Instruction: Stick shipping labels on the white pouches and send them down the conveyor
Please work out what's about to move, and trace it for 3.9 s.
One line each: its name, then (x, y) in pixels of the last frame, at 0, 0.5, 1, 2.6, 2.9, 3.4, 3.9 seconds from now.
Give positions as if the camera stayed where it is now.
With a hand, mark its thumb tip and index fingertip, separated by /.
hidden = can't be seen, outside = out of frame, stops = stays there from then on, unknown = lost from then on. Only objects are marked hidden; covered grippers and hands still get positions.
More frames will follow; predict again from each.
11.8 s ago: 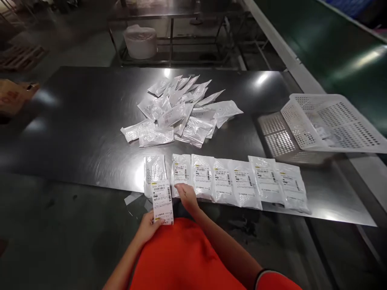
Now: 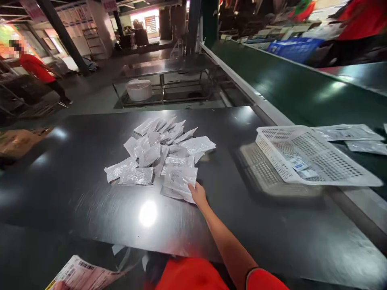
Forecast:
strip of shipping labels: hidden (90, 266) (88, 277) (124, 260) (139, 247) (137, 255) hidden
white pouch: (177, 184) (187, 239) (166, 221) (153, 214) stops
white pouch: (180, 181) (192, 234) (178, 216) stops
white pouch: (183, 179) (198, 229) (189, 215) (218, 197) (203, 221) stops
white pouch: hidden hidden hidden (176, 165) (176, 165) (176, 165) (199, 170)
right hand: (189, 182)/(188, 182) (185, 206)/(185, 200) (156, 237)/(162, 217) (225, 185)/(226, 187) (206, 204)/(210, 197) (186, 177)/(189, 174) (204, 168)/(203, 170)

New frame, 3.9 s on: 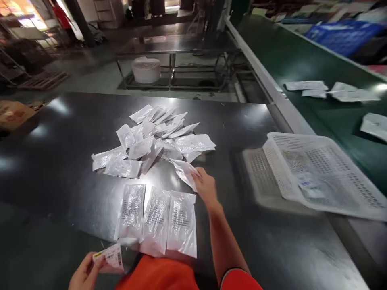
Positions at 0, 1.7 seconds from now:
white pouch: (186, 173) (210, 225)
right hand: (192, 172)/(192, 173) (206, 175)/(206, 180)

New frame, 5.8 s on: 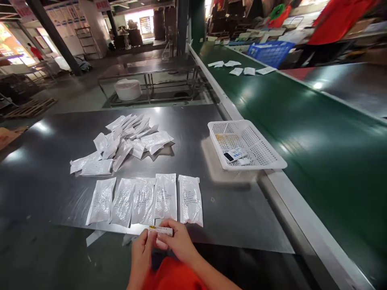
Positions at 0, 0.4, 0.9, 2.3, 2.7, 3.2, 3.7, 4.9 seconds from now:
strip of shipping labels: (160, 234) (184, 238) (190, 226) (171, 232) (170, 231) (165, 220) (165, 251) (129, 224)
left hand: (155, 230)/(155, 241) (182, 233)/(183, 234) (190, 220)/(192, 222) (173, 247)/(177, 243) (166, 249)/(171, 243) (161, 209)/(161, 216) (163, 261)/(166, 267) (127, 214)/(131, 219)
right hand: (156, 237)/(157, 233) (188, 212)/(189, 217) (190, 221)/(191, 220) (183, 200)/(182, 190) (170, 206)/(171, 202) (164, 206)/(163, 209) (164, 182)/(167, 178) (131, 210)/(132, 213)

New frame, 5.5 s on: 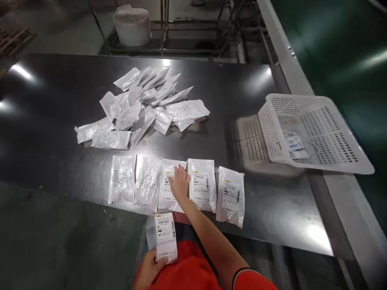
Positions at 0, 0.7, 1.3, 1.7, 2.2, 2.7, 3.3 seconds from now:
strip of shipping labels: (165, 237) (142, 225) (137, 213) (139, 234) (108, 219) (110, 222) (120, 211)
left hand: (169, 256)/(170, 255) (139, 241)/(145, 236) (133, 211)/(140, 212) (134, 245)/(135, 250) (103, 236)/(112, 232) (104, 231)/(113, 216) (115, 215)/(123, 216)
right hand: (168, 177)/(171, 168) (144, 204)/(146, 199) (147, 179)/(147, 181) (146, 173)/(151, 164) (136, 191)/(141, 183) (108, 208)/(111, 206) (124, 165)/(125, 167)

